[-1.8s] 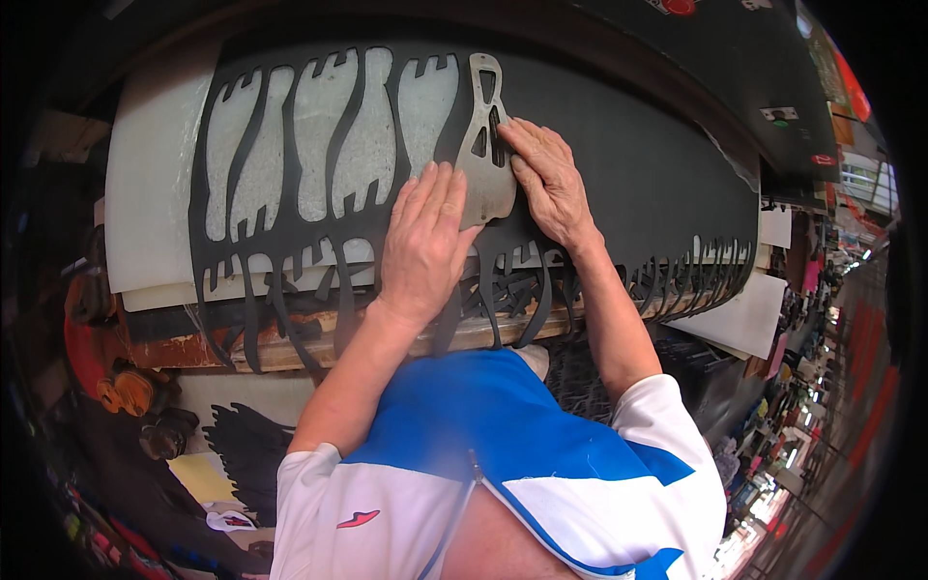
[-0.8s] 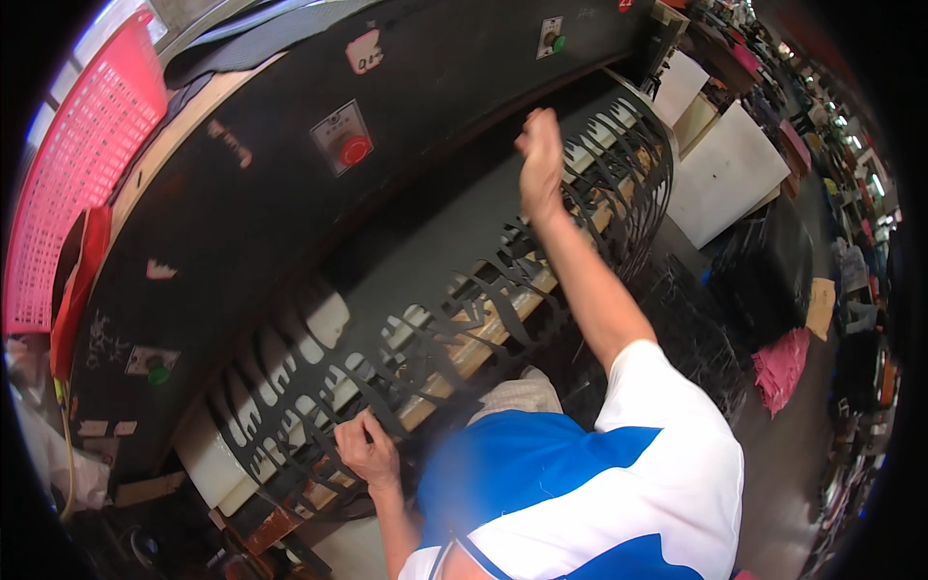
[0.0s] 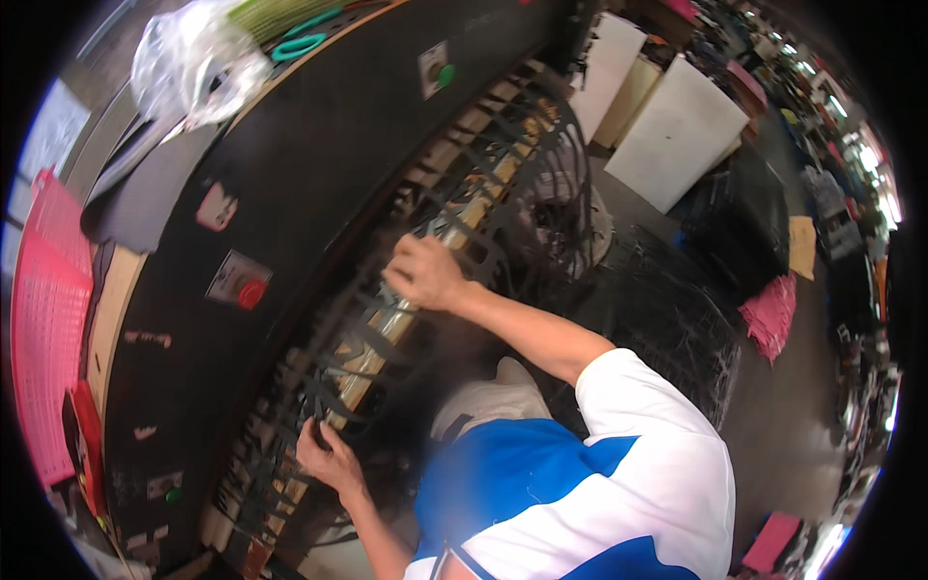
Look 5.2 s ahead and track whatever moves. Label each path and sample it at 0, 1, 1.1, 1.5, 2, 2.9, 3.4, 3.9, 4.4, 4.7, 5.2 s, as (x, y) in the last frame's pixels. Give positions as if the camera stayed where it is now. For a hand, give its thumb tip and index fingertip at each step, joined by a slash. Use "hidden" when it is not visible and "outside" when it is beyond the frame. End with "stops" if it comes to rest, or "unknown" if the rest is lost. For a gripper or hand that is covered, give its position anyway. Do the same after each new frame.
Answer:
metal cutting die: (224, 361) (224, 361) (249, 390) (251, 371) (272, 363) (303, 338) (297, 361) (284, 359) (282, 363) (284, 345) (277, 363)
left hand: (322, 427)/(310, 423) (269, 459)/(262, 446) (239, 450)/(229, 438) (250, 431)/(241, 421) (255, 411)/(243, 400) outside outside (261, 409)/(240, 394) (272, 408)/(254, 395) (292, 419)/(284, 403) (279, 427)/(263, 415)
right hand: (389, 280)/(395, 277) (249, 428)/(231, 407) (244, 435)/(227, 414) (229, 405)/(222, 389) (239, 388)/(236, 371) (290, 397)/(274, 368) (283, 382)/(251, 388) (251, 378)/(245, 355) (245, 387)/(229, 364) (238, 375)/(226, 355) (241, 385)/(227, 371)

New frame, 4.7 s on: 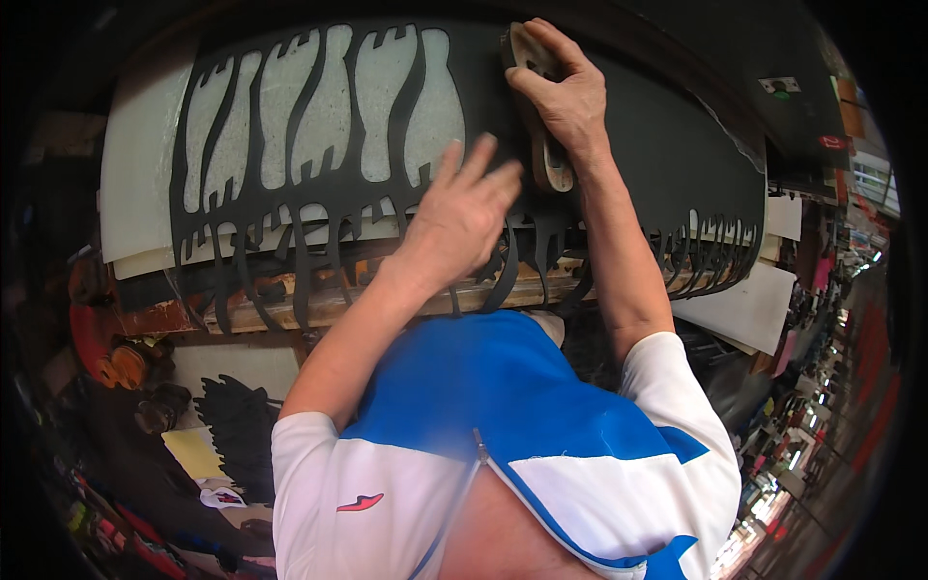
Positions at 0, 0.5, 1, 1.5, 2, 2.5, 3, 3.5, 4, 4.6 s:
metal cutting die: (539, 110) (487, 104) (496, 47) (496, 47) (496, 47) (496, 47) (496, 47) (435, 157) (488, 181) (517, 247)
left hand: (494, 221)/(513, 193) (453, 206)/(461, 167) (427, 281)/(433, 271) (479, 201)/(475, 214) (546, 233)/(551, 222) (564, 222)/(564, 208) (562, 239)/(565, 225) (394, 132)/(397, 107) (423, 144)/(424, 116) (238, 234)/(258, 208)
right hand: (507, 75)/(517, 30) (454, 78)/(457, 36) (515, 140)/(528, 107) (775, 132)/(761, 124) (785, 209)/(769, 204) (702, 199)/(703, 207) (731, 191)/(722, 197) (407, 141)/(440, 96) (460, 211)/(501, 145) (485, 282)/(546, 239)

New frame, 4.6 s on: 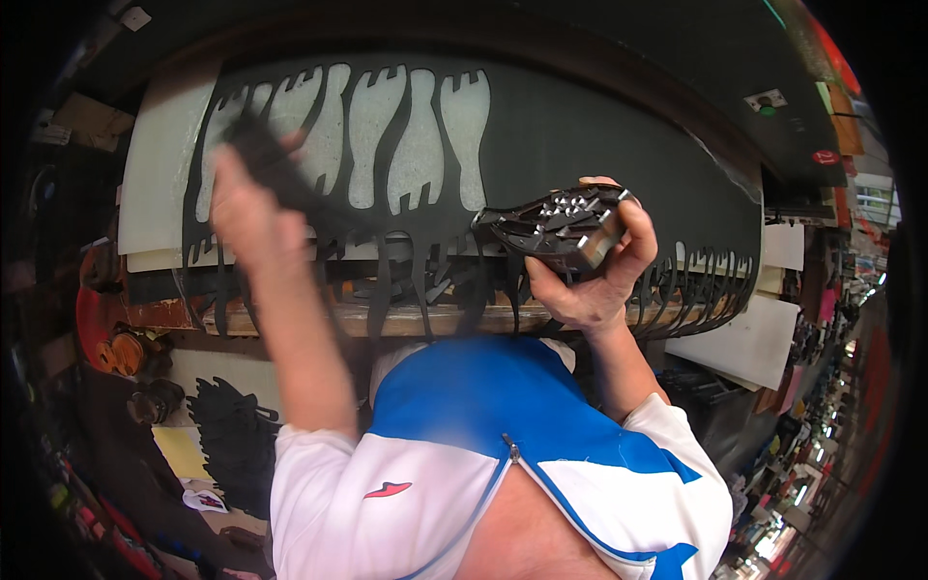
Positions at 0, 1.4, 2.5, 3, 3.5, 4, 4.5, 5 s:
metal cutting die: (563, 225) (520, 143) (552, 182) hidden hidden hidden (575, 164) (597, 129)
left hand: (218, 157)/(251, 137) (505, 212)/(499, 168) (481, 317)/(490, 313) (550, 311)/(556, 307) (591, 324)/(579, 322) (576, 325)/(560, 327) (522, 248)/(523, 241) (520, 165)/(527, 139)
right hand: (523, 254)/(622, 185) (538, 175)/(543, 139) (545, 241)/(587, 181) (825, 256)/(814, 248) (721, 301)/(718, 303) (716, 297)/(711, 301) (634, 228)/(642, 206) (615, 152)/(605, 114)

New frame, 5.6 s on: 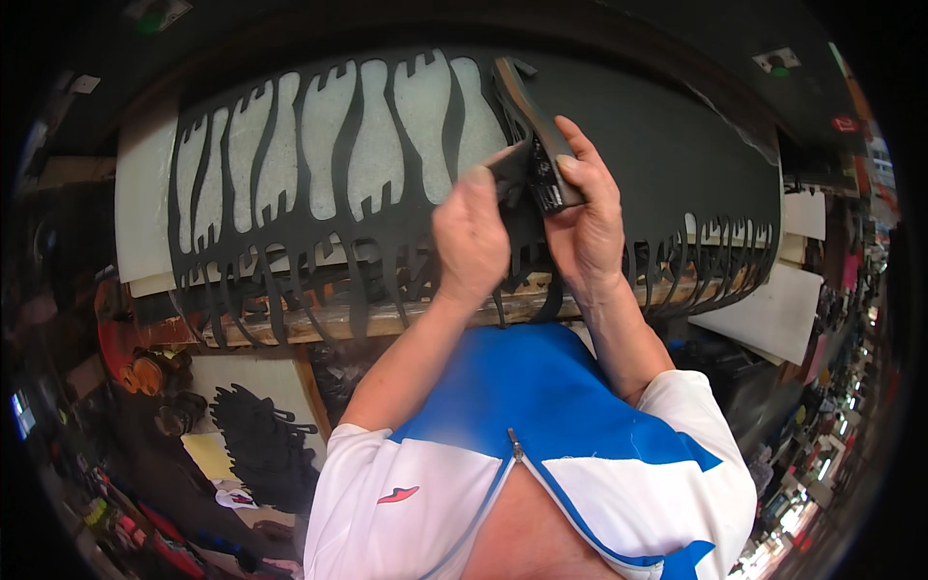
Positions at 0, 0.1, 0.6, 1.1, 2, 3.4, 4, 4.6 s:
metal cutting die: (534, 136) (528, 143) (511, 209) (495, 203) (588, 147) (548, 123) (541, 119) (547, 114)
black cut-out piece: (510, 167) (479, 168) (216, 399) (211, 382) hidden hidden hidden hidden
left hand: (475, 170)/(503, 152) (420, 157)/(465, 153) (171, 419)/(172, 416) (184, 400)/(177, 395) (517, 237)/(514, 210) (528, 224)/(521, 171) (556, 197)/(535, 130) (549, 213)/(544, 165)
right hand: (571, 157)/(554, 122) (580, 168)/(558, 126) (521, 258)/(536, 193) (508, 242)/(517, 185) (607, 151)/(569, 140) (608, 228)/(605, 238) (564, 121)/(564, 82) (589, 135)/(584, 106)

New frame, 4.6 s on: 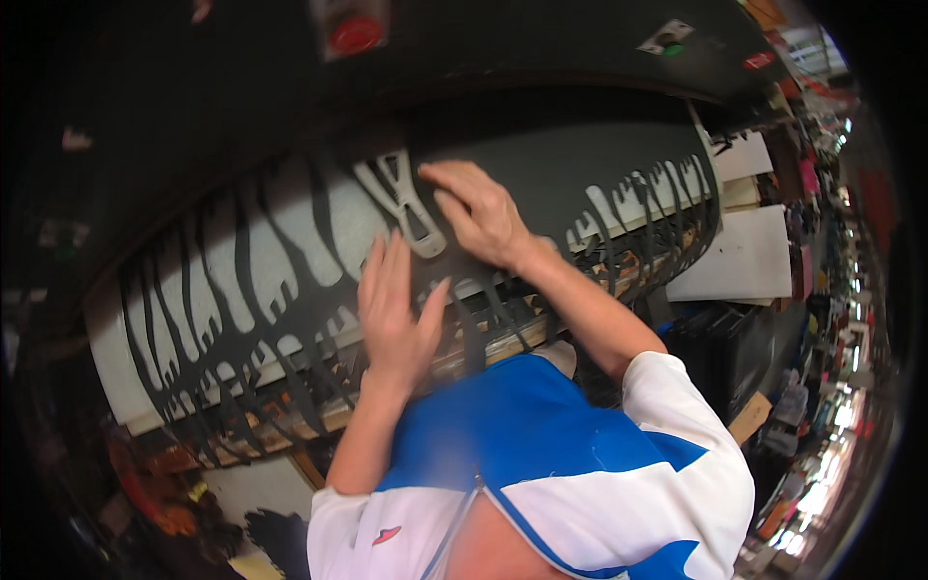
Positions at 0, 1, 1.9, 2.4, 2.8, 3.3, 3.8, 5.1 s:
metal cutting die: (397, 194) hidden (361, 114) (384, 194) (434, 199) (461, 271) (487, 364) (451, 208)
black cut-out piece: hidden hidden hidden hidden hidden (421, 232) (230, 522) hidden
left hand: (433, 287)/(406, 248) (460, 251)/(460, 242) (436, 257)/(429, 242) (315, 174)/(315, 143) (331, 177)/(318, 150) (359, 234)/(420, 220) (200, 548)/(200, 527) (461, 285)/(433, 240)
right hand: (444, 196)/(429, 171) (610, 158)/(612, 165) (571, 158)/(577, 162) (340, 194)/(358, 115) (418, 224)/(437, 113) (439, 320)/(466, 236) (474, 403)/(556, 352) (493, 218)/(473, 189)

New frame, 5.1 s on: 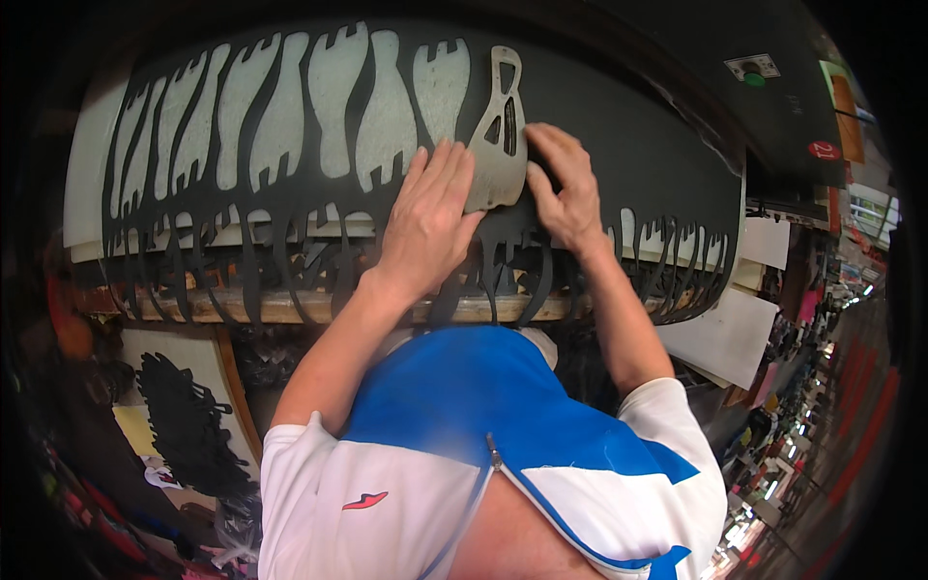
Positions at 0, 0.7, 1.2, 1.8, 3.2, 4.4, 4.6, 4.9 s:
metal cutting die: (500, 133) (523, 122) (592, 150) hidden (594, 107) (704, 92) (737, 97) (775, 204)
left hand: (471, 214)/(470, 151) (506, 209)/(503, 145) (500, 277)/(505, 273) (555, 153)/(549, 138) (548, 173)/(559, 145) (612, 191)/(617, 145) (627, 189)/(626, 138) (667, 188)/(674, 156)
right hand: (537, 165)/(534, 126) (561, 160)/(555, 124) (618, 189)/(623, 160) (740, 197)/(728, 197) (548, 176)/(579, 116) (758, 102)/(722, 62) (775, 137)/(752, 95) (772, 234)/(772, 198)

